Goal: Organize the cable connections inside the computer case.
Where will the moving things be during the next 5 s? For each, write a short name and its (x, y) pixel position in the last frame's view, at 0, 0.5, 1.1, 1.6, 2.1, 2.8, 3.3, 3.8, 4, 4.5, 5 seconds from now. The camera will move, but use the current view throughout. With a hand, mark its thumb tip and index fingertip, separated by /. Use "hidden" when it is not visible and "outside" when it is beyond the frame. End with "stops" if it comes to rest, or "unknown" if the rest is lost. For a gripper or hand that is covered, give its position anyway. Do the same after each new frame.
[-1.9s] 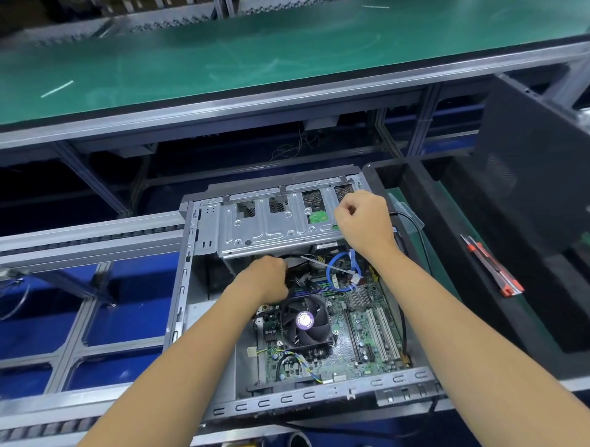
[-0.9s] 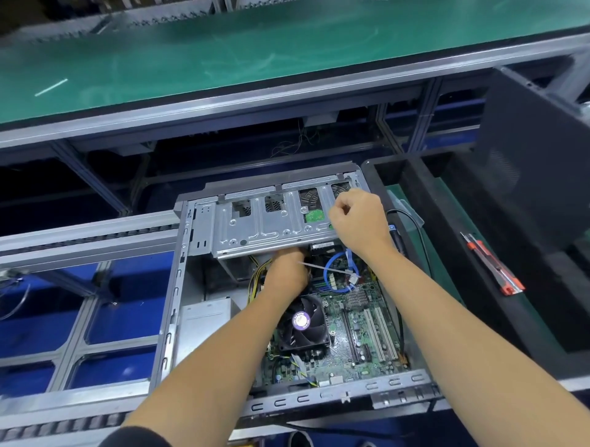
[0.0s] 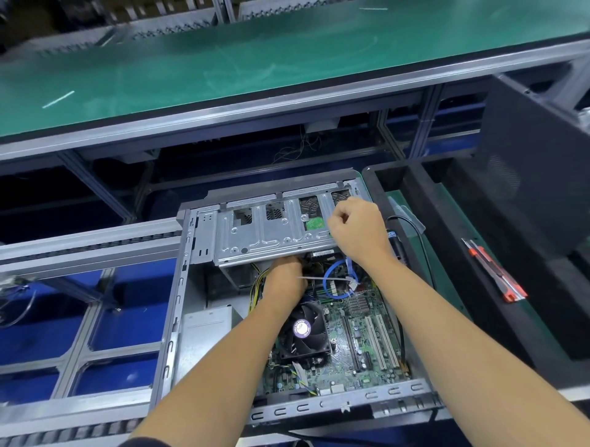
left hand: (294, 274)/(295, 274) (291, 272)/(296, 271) (286, 271)/(294, 263) (290, 273)/(300, 263) (287, 273)/(298, 268) (280, 273)/(289, 263) (282, 272)/(290, 265) (280, 273)/(288, 267) (283, 273)/(292, 266) (286, 275)/(290, 264) (281, 271)/(285, 284)

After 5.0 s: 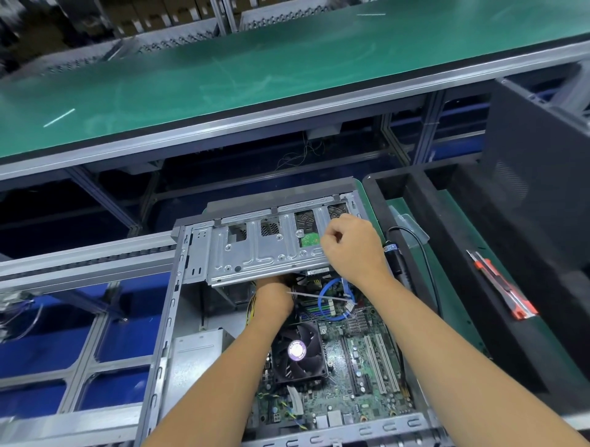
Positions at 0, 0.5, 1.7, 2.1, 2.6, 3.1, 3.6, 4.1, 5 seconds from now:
yellow and black power cable bundle: (252, 302) (252, 298) hidden hidden hidden hidden hidden hidden outside
left hand: (277, 288)/(281, 302) (287, 290)/(293, 283) (281, 299)/(290, 297) (207, 327)/(213, 342) (145, 382)/(157, 371) (170, 390)/(177, 388) (178, 382)/(180, 380) (109, 337)/(102, 329) (320, 318)/(319, 323)
right hand: (330, 234)/(329, 245) (331, 234)/(329, 245) (286, 257)/(277, 261) (213, 316)/(204, 319) (194, 362)/(181, 368) (181, 367)/(173, 369) (185, 357)/(178, 358) (210, 332)/(203, 334) (353, 354)/(366, 363)

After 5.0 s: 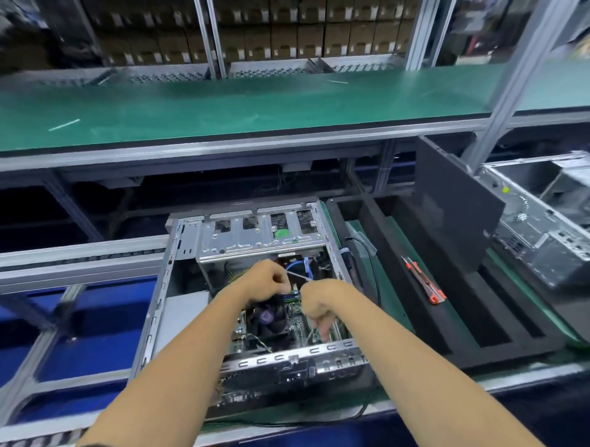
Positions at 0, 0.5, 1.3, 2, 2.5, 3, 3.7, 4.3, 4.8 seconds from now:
left hand: (286, 290)/(285, 292) (274, 283)/(295, 289) (294, 290)/(283, 289) (284, 289)/(284, 291) (302, 294)/(295, 290) (294, 282)/(293, 282) (291, 287)/(289, 286) stops
right hand: (310, 314)/(320, 321) (308, 297)/(307, 302) (317, 293)/(308, 292) (299, 292)/(293, 296) (304, 289)/(299, 298) (301, 279)/(295, 292) (304, 282)/(295, 287) stops

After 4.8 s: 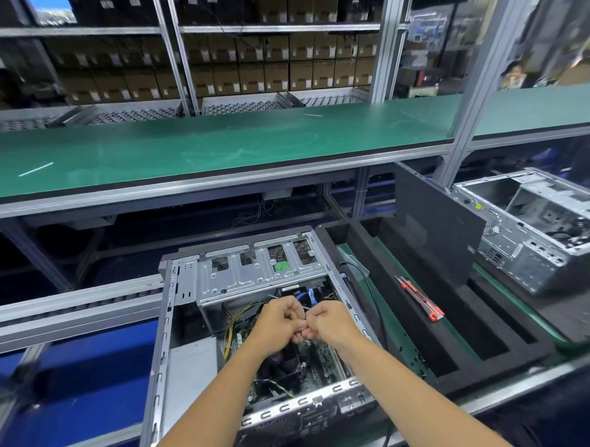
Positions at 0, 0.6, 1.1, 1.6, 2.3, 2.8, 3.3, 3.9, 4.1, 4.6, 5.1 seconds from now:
left hand: (301, 321)/(300, 320) (299, 317)/(300, 314) (298, 317)/(300, 314) (297, 315)/(299, 313) (295, 314)/(298, 311) (298, 311)/(300, 309) stops
right hand: (313, 319)/(305, 320) (313, 315)/(307, 313) (311, 314)/(306, 311) (310, 312)/(306, 310) (313, 311)/(306, 310) (310, 308)/(304, 308) stops

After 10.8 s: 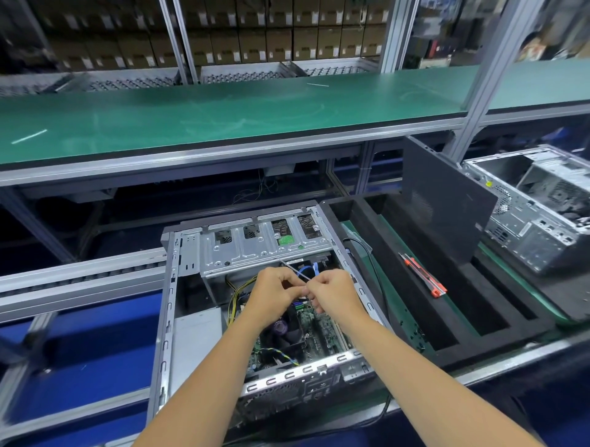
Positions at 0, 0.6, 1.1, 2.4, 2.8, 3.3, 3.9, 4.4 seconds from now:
left hand: (307, 289)/(306, 290) (302, 292)/(304, 294) (301, 289)/(299, 291) (212, 275)/(218, 284) outside unknown
right hand: (311, 288)/(308, 297) (311, 285)/(316, 288) (303, 274)/(307, 289) (214, 270)/(220, 282) outside unknown

